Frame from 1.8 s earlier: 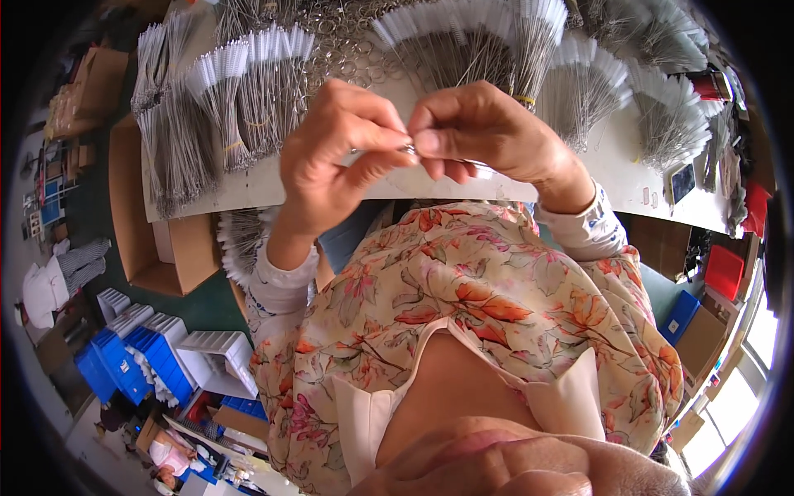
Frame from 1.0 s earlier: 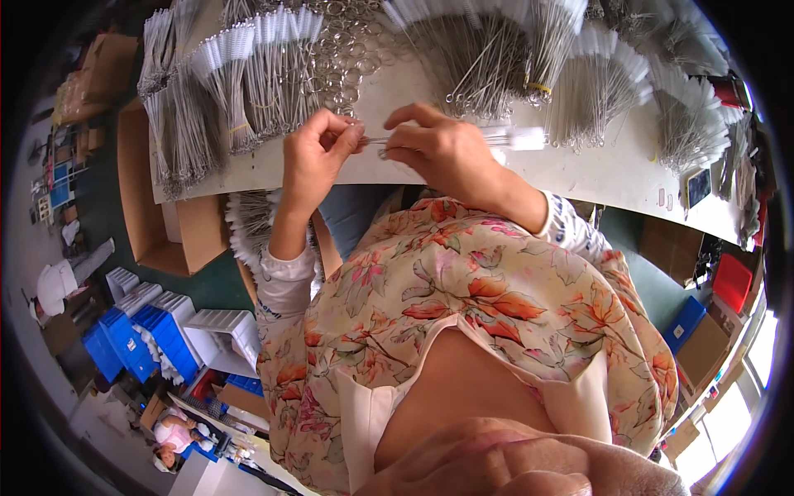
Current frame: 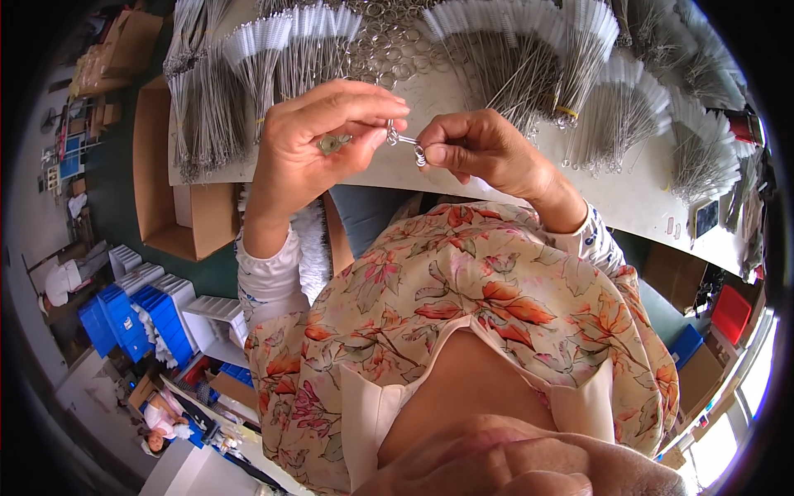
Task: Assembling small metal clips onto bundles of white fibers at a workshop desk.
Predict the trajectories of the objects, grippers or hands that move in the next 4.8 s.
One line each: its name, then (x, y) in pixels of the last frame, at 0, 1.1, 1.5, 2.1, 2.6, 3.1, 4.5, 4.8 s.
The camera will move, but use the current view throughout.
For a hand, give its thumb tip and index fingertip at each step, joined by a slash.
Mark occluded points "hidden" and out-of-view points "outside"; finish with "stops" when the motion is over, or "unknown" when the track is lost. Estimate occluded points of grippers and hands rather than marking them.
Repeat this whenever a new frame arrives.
bunch of white-bristled wire brushes on a ring: (440, 159) (405, 131) (403, 125) (358, 151) (279, 209) (230, 234) hidden hidden
left hand: (376, 124)/(401, 110) (367, 104)/(372, 66) (369, 93)/(373, 84) (313, 136)/(330, 108) (227, 170)/(256, 162) (151, 200)/(166, 183) (237, 81)/(253, 69) outside
right hand: (426, 153)/(423, 162) (399, 100)/(397, 102) (407, 116)/(398, 111) (372, 142)/(362, 132) (301, 191)/(299, 172) (219, 195)/(208, 180) (516, 38)/(499, 33) outside

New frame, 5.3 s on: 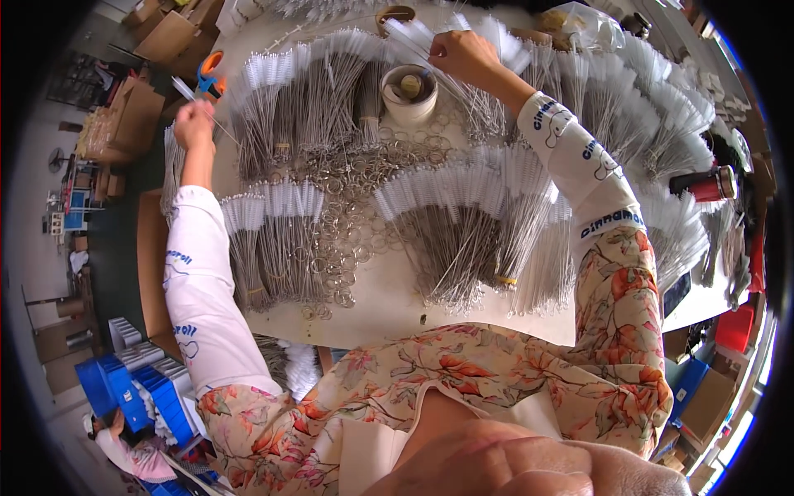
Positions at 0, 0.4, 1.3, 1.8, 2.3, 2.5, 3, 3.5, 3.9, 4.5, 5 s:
bunch of white-bristled wire brushes: (198, 105) (328, 97) (266, 244) (281, 254) (493, 192) (443, 286) (627, 300) (510, 354) (533, 319) (414, 316) (417, 330)
metal key ring: hidden hidden hidden hidden hidden hidden hidden hidden (364, 241) (381, 306) (384, 340)
left hand: (200, 100)/(203, 101) (334, 109)/(318, 113) (277, 250)/(296, 238) (290, 264)/(311, 264) (482, 270)/(491, 245) (504, 295)/(509, 293) (515, 351)/(524, 341) (478, 370)/(475, 366) (367, 247)/(363, 242) (367, 301)/(374, 294) (373, 324)/(381, 325)
right hand: (436, 60)/(438, 55) outside (602, 57)/(604, 60) (618, 88)/(622, 90) (538, 253)/(515, 228) (548, 294)/(536, 270) (582, 321)/(580, 319) (485, 366)/(485, 372) (472, 329)/(471, 325) (387, 330)/(384, 321) (390, 351)/(389, 344)

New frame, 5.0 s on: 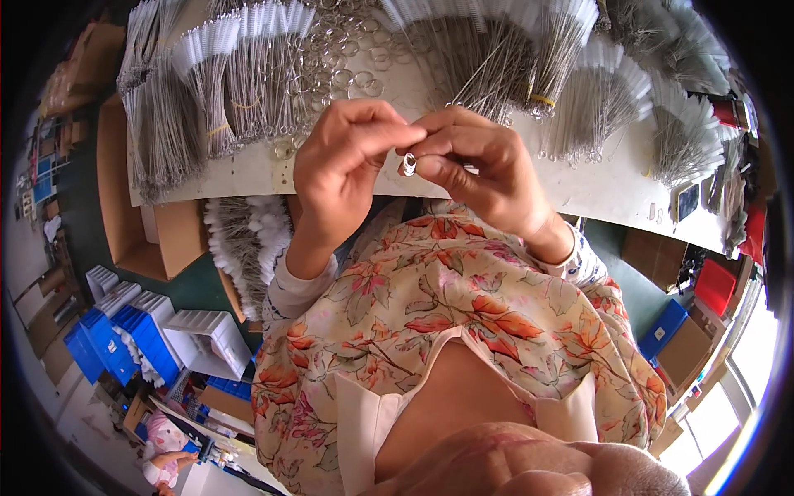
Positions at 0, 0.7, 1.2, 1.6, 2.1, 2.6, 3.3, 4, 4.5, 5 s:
bunch of white-bristled wire brushes: (437, 171) (420, 153) (421, 152) (416, 146) (452, 159) stops
metal key ring: (407, 159) (390, 134) (391, 130) (389, 130) (359, 155) stops
bunch of white-bristled wire brushes: hidden hidden hidden hidden hidden hidden hidden (122, 81) outside (448, 166)
left hand: (391, 133)/(409, 125) (379, 143)/(381, 102) (376, 135)/(387, 102) (373, 134)/(382, 101) (292, 45)/(280, 47) (300, 43)/(284, 48) (165, 50)/(168, 50) (135, 87)/(136, 76) (371, 38)/(398, 34) (481, 116)/(488, 101)
right hand: (420, 168)/(417, 160) (408, 134)/(398, 144) (410, 136)/(403, 141) (406, 126)/(397, 127) (378, 149)/(378, 146) (417, 39)/(426, 35) (599, 76)/(607, 76) (691, 118)/(688, 116) (691, 87)/(676, 72) (548, 67)/(505, 60)

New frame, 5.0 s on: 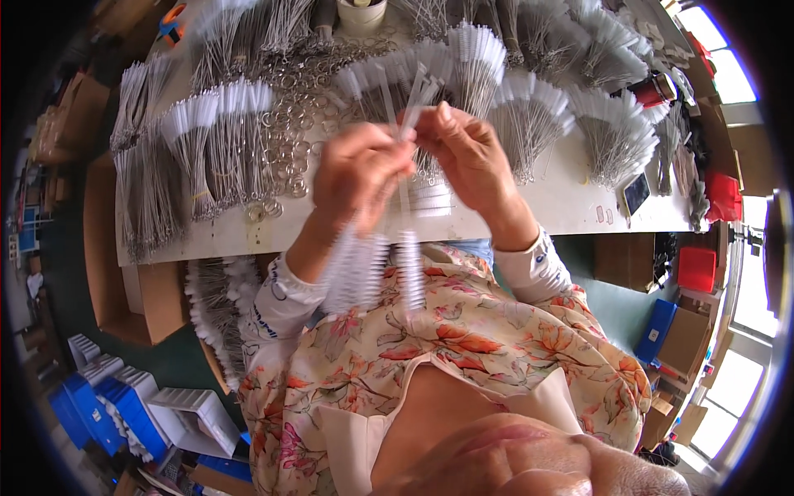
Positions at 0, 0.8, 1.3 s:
bunch of white-bristled wire brushes: (382, 205) (397, 217) (429, 239)
left hand: (403, 160)/(406, 146) (381, 221)/(374, 200) (419, 226)/(410, 210)
right hand: (445, 106)/(413, 110) (384, 204)/(387, 217) (421, 220)/(420, 236)

